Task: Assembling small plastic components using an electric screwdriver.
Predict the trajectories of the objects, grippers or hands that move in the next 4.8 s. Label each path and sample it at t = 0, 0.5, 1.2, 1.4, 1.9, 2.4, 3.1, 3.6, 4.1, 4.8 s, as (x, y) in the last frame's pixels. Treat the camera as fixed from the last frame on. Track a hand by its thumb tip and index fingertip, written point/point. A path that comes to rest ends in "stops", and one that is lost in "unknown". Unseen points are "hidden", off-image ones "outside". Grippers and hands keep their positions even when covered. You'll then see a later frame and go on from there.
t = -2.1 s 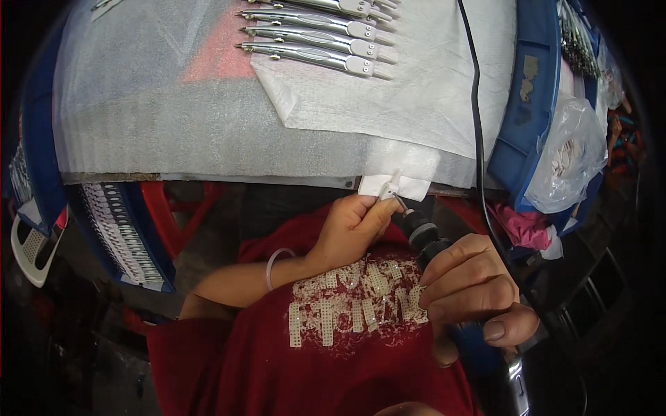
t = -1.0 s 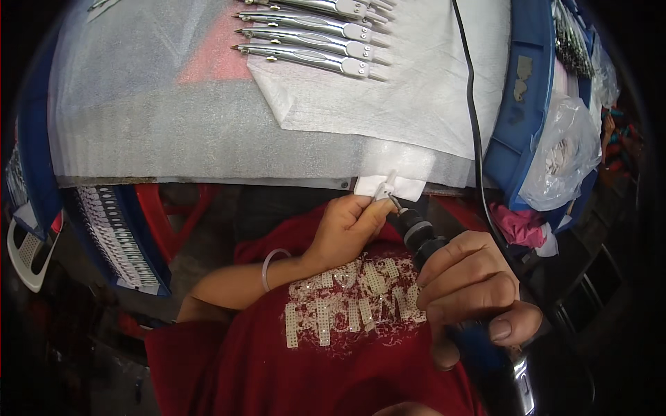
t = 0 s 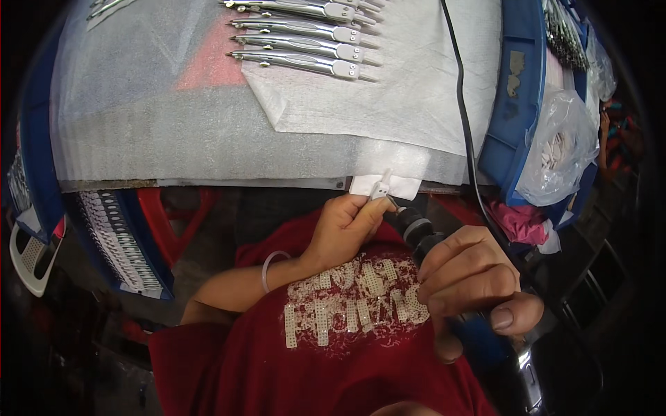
blue and black electric screwdriver: (468, 322) (463, 314) (487, 162) (470, 154) (518, 179) (521, 231) (513, 226) (535, 272) (526, 271) (480, 221)
metal compass with white plastic head: (375, 197) (375, 197) (363, 210) (377, 212) (360, 174) outside outside stops
metal compass with white plastic head: hidden hidden hidden hidden hidden hidden hidden hidden outside (353, 200)
left hand: (383, 203)/(394, 212) (383, 202)/(386, 223) (358, 173)/(386, 208) (371, 179)/(391, 219) (370, 143)/(390, 150) outside unknown
right hand: (428, 359)/(507, 317) (416, 349)/(480, 304) (453, 186)/(441, 130) (453, 174)/(422, 129) (494, 200)/(483, 137) (482, 256)/(497, 193) (463, 248)/(486, 183) (523, 284)/(541, 221) (494, 275)/(523, 224) (427, 218)/(456, 177)

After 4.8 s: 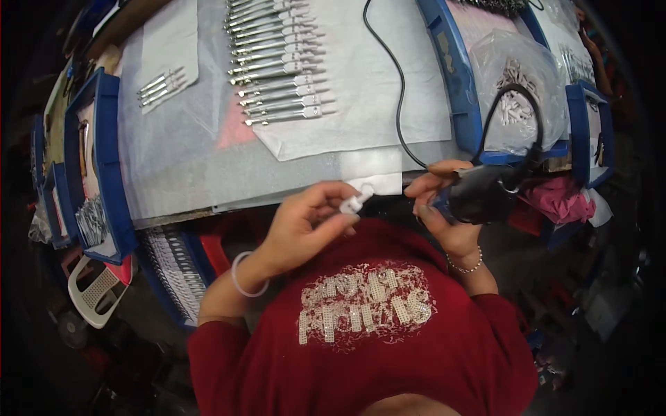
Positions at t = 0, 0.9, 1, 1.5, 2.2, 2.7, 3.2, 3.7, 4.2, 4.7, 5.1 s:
blue and black electric screwdriver: (468, 199) (418, 205) (414, 207) (470, 240) (398, 268) (384, 265) (374, 261) (377, 257) (396, 258) (394, 259) (384, 255)
metal compass with white plastic head: (346, 207) (366, 213) (365, 212) (371, 201) (375, 203) (376, 204) stops
left hand: (349, 220)/(354, 192) (360, 191)/(383, 209) (357, 189)/(381, 205) (373, 201)/(390, 206) (378, 205)/(393, 207) (380, 207)/(396, 208) (381, 208)/(397, 211) stops
right hand: (414, 209)/(430, 166) (385, 228)/(391, 193) (382, 230)/(389, 194) (429, 268)/(454, 188) (369, 298)/(404, 254) (364, 311)/(377, 250) (340, 288)/(369, 252) (346, 286)/(366, 248) (372, 307)/(396, 234) (363, 294)/(393, 248) (357, 297)/(378, 243)

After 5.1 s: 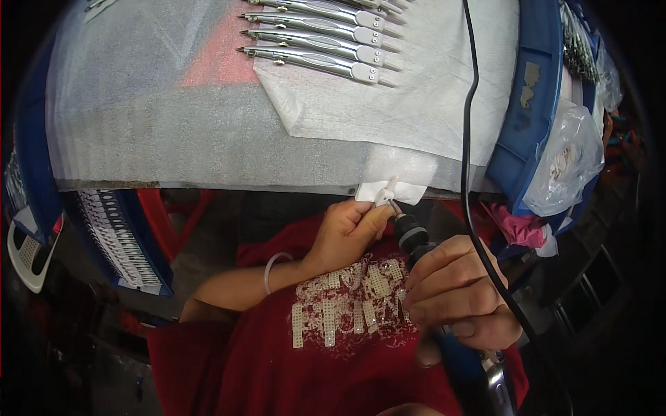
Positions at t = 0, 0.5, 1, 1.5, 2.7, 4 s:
blue and black electric screwdriver: (455, 333) (462, 341) (450, 340) (460, 341) (461, 333) (483, 155)
left hand: (387, 210)/(395, 216) (386, 207)/(395, 214) (384, 210)/(393, 214) (386, 208)/(395, 213) (388, 212)/(399, 216) (382, 180)/(404, 217)
right hand: (406, 360)/(462, 330) (401, 359)/(461, 337) (406, 359)/(458, 331) (409, 356)/(472, 331) (415, 367)/(465, 341) (452, 180)/(436, 130)

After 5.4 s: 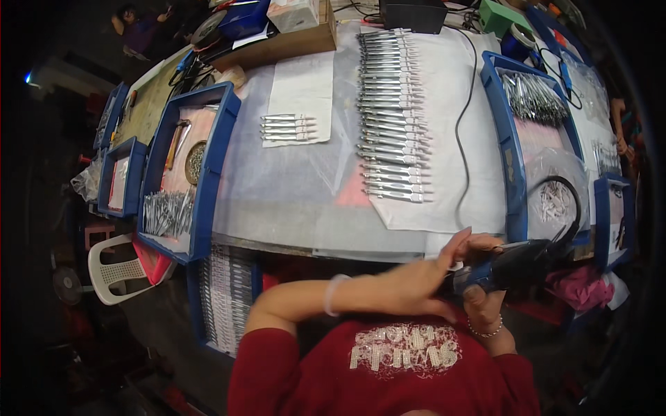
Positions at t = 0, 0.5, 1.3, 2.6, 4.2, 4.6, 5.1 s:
blue and black electric screwdriver: (499, 270) (509, 282) (519, 294) (479, 267) (546, 313) (545, 316) (516, 302)
metal compass with white plastic head: hidden hidden hidden hidden (397, 148) (410, 166) (432, 292)
left hand: (452, 310)/(463, 228) (478, 313)/(491, 273) (483, 321)/(502, 285) (421, 283)/(432, 270) (404, 168)/(407, 159) (406, 173)/(409, 159) (438, 292)/(445, 292)
right hand: (465, 295)/(469, 243) (481, 278)/(480, 267) (477, 286)/(485, 265) (462, 284)/(470, 254) (514, 344)/(550, 291) (514, 356)/(550, 298) (473, 312)/(488, 281)

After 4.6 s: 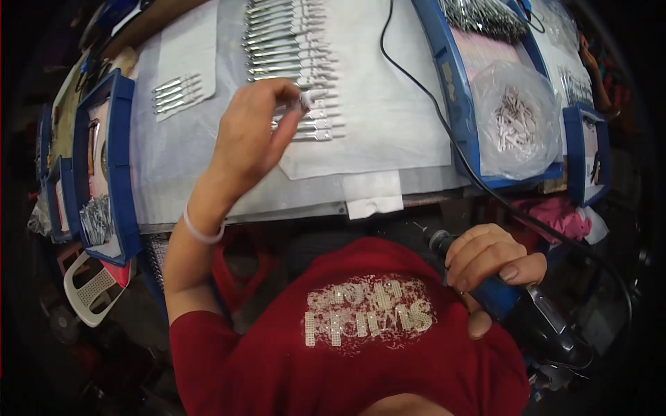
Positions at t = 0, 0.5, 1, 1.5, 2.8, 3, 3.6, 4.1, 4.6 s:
blue and black electric screwdriver: (504, 295) (467, 257) (417, 235) (405, 241) (382, 282) (390, 274) (372, 271) (376, 272) (392, 278)
metal compass with white plastic head: (297, 101) (367, 241) (366, 230) (367, 225) (372, 221) stops
left hand: (295, 111)/(292, 93) (372, 241)/(383, 238) (359, 212)/(381, 225) (361, 214)/(382, 226) (376, 225)/(389, 228) (378, 226)/(390, 230) (380, 233)/(390, 234) (380, 229)/(390, 237) (377, 226)/(389, 233)
right hand: (462, 341)/(510, 275) (414, 268)/(427, 231) (387, 254)/(393, 214) (380, 259)/(381, 216) (353, 316)/(377, 277) (367, 323)/(389, 262) (341, 302)/(371, 266) (356, 315)/(374, 253) (365, 323)/(392, 264)

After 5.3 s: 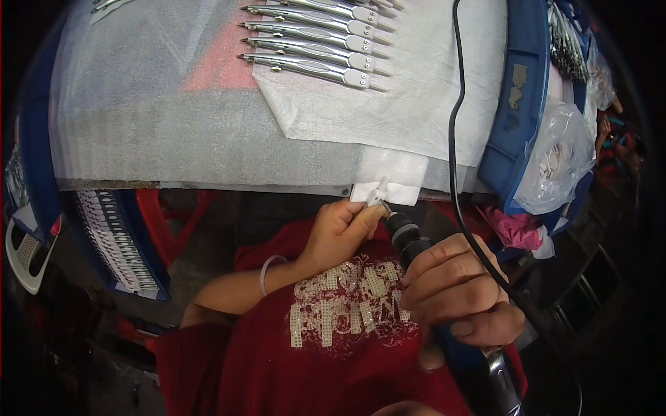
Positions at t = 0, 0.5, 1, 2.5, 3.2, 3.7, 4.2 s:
blue and black electric screwdriver: (455, 331) (453, 341) (446, 338) (487, 322) (522, 278) (507, 278) (496, 287)
metal compass with white plastic head: (373, 203) (372, 201) (375, 201) (370, 194) (360, 219) hidden hidden
left hand: (378, 210)/(384, 218) (378, 206)/(384, 220) (376, 212)/(386, 216) (376, 199)/(377, 218) (361, 231)/(385, 202) unknown
right hand: (407, 367)/(462, 327) (409, 377)/(468, 339) (396, 368)/(440, 343) (451, 355)/(509, 303) (509, 296)/(537, 230) (481, 294)/(512, 243) (433, 274)/(494, 243)

